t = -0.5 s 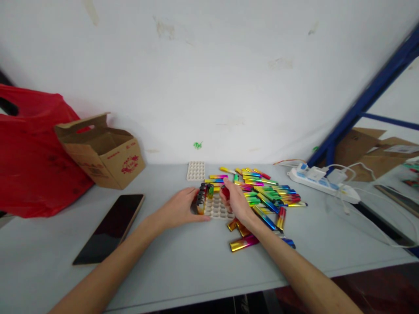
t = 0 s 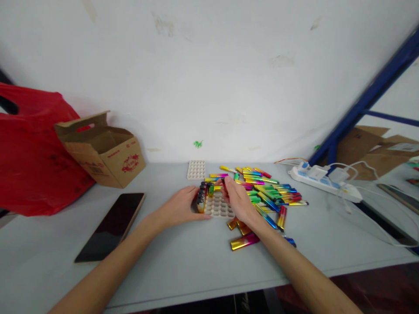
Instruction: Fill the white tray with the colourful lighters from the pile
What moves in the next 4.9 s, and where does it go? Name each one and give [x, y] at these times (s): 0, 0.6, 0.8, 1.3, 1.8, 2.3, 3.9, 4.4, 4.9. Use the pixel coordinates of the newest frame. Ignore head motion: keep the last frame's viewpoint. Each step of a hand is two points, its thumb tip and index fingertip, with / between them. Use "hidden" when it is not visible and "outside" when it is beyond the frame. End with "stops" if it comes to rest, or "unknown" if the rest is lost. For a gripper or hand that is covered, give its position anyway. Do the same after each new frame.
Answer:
red and gold lighter: [225, 188] [212, 192] stops
red and gold lighter: [263, 173] [263, 173] [263, 173] [263, 173] [258, 169] [258, 174] [232, 167] [239, 175] [237, 181]
right hand: [224, 177]/[218, 191] [213, 190]/[215, 192] [213, 191]/[216, 194] [221, 186]/[224, 190] [256, 168]/[254, 167] [254, 173]/[254, 175] [235, 172]/[238, 171] [232, 169]/[231, 182] [227, 177]/[234, 193]

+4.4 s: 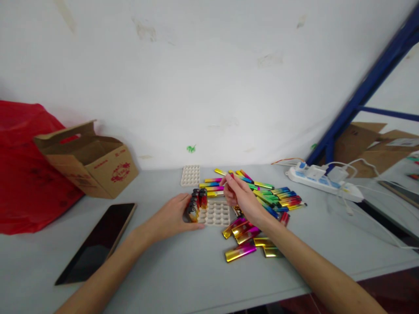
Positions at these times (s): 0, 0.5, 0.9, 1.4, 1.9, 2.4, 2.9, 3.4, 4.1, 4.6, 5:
red and gold lighter: [229, 181] [230, 186] [215, 198] [206, 203] [202, 202] [202, 202] [202, 202] [202, 202] [202, 202] hidden hidden
magenta and gold lighter: [213, 180] [213, 180] [213, 180] [213, 180] [213, 180] [216, 179] [222, 169] [223, 181] [221, 190] [207, 204] [203, 206]
right hand: [223, 175]/[224, 188] [220, 183]/[228, 199] [210, 194]/[215, 202] [202, 208]/[209, 206] [220, 185]/[217, 185] [220, 181]/[217, 181] [224, 171]/[225, 166] [219, 174]/[220, 183] [212, 188]/[218, 197] [205, 206]/[210, 208] [199, 215]/[208, 210]

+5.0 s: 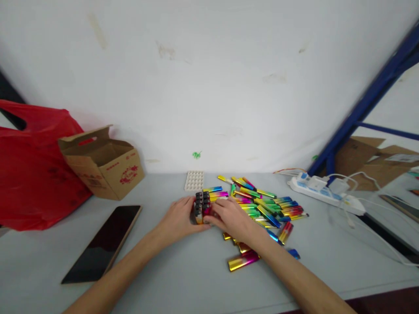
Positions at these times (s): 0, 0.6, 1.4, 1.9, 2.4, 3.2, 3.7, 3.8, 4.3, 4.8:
white lighter tray: [209, 219] [217, 212] [216, 213] [215, 213] [216, 213] [216, 214] [216, 214] [216, 216] [211, 218] [210, 218]
magenta and gold lighter: [219, 194] [221, 193] [232, 193] [233, 198] [228, 200] [207, 218] [201, 219] stops
right hand: [202, 221]/[211, 217] [223, 197]/[220, 195] [228, 181]/[225, 187] [225, 183]/[231, 204] [224, 186]/[218, 199] [205, 222]/[207, 219] [223, 197]/[221, 198] [224, 199]/[221, 199] [224, 196]/[223, 196] unknown

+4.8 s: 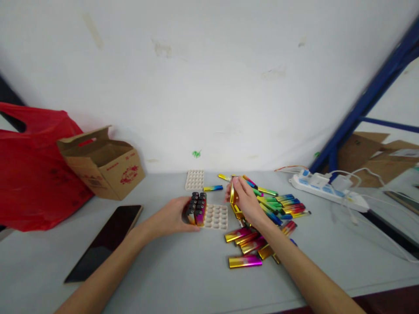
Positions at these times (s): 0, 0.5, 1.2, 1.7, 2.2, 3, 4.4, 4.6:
silver and gold lighter: [221, 193] [227, 196] [220, 200] [210, 203] stops
silver and gold lighter: [225, 177] [225, 177] [225, 177] [225, 177] [225, 177] [229, 173] [231, 192] [230, 189]

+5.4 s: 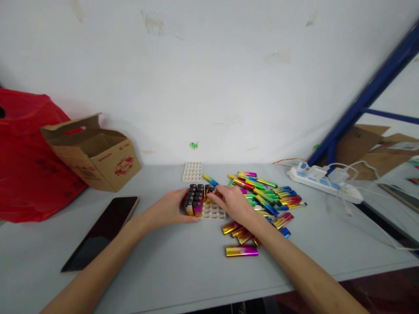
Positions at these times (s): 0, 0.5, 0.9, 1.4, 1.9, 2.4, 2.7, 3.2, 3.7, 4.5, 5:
white lighter tray: [209, 210] [208, 207] [208, 206] [208, 206] [208, 207] [208, 207] [208, 207] [206, 211] [209, 206] [210, 205] [211, 201]
magenta and gold lighter: [247, 174] [251, 173] [249, 172] [252, 170] [240, 179] [237, 180] [221, 194] [209, 200] [209, 196] stops
green and gold lighter: hidden hidden hidden hidden hidden hidden hidden hidden [248, 178] [243, 177] [240, 179]
left hand: [198, 220]/[197, 199] [198, 218]/[195, 198] [198, 218]/[196, 196] [198, 218]/[197, 197] [198, 219]/[197, 196] [198, 219]/[198, 196] [198, 219]/[198, 198] [197, 219]/[198, 197] [197, 218]/[197, 198] [200, 216]/[197, 197] [203, 213]/[198, 196]
right hand: [206, 194]/[213, 199] [247, 172]/[244, 171] [248, 175]/[245, 173] [252, 158]/[247, 165] [227, 172]/[237, 188] [226, 174]/[231, 187] [214, 186]/[224, 198] [201, 202]/[210, 199] [247, 180]/[247, 181] [236, 169]/[234, 177] [228, 174]/[238, 188]

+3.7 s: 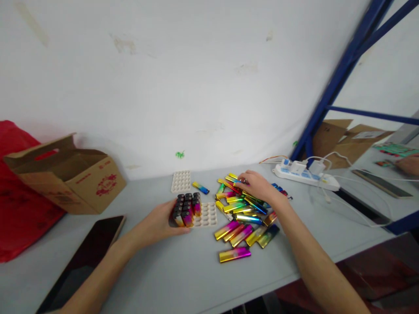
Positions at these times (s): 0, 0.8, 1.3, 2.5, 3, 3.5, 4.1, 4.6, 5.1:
white lighter tray: [201, 215] [202, 214] [202, 209] [199, 217] [204, 212] [200, 215] [203, 205] [204, 209] [204, 209]
green and gold lighter: [234, 181] [225, 182] [221, 185] [196, 206] stops
blue and gold lighter: [200, 188] [200, 188] [200, 188] [200, 188] [200, 188] [198, 187] [218, 177] [219, 184] [214, 187]
left hand: [189, 229]/[188, 208] [192, 227]/[187, 207] [195, 223]/[189, 206] [196, 224]/[191, 207] [192, 226]/[185, 213] [187, 229]/[185, 210] [196, 220]/[188, 204] stops
right hand: [236, 183]/[237, 184] [222, 174]/[222, 182] [215, 180]/[226, 193] [194, 214]/[203, 210] [220, 187]/[221, 186] [202, 191]/[204, 187] [218, 165]/[216, 170] [209, 179]/[219, 193] [207, 187]/[209, 195]

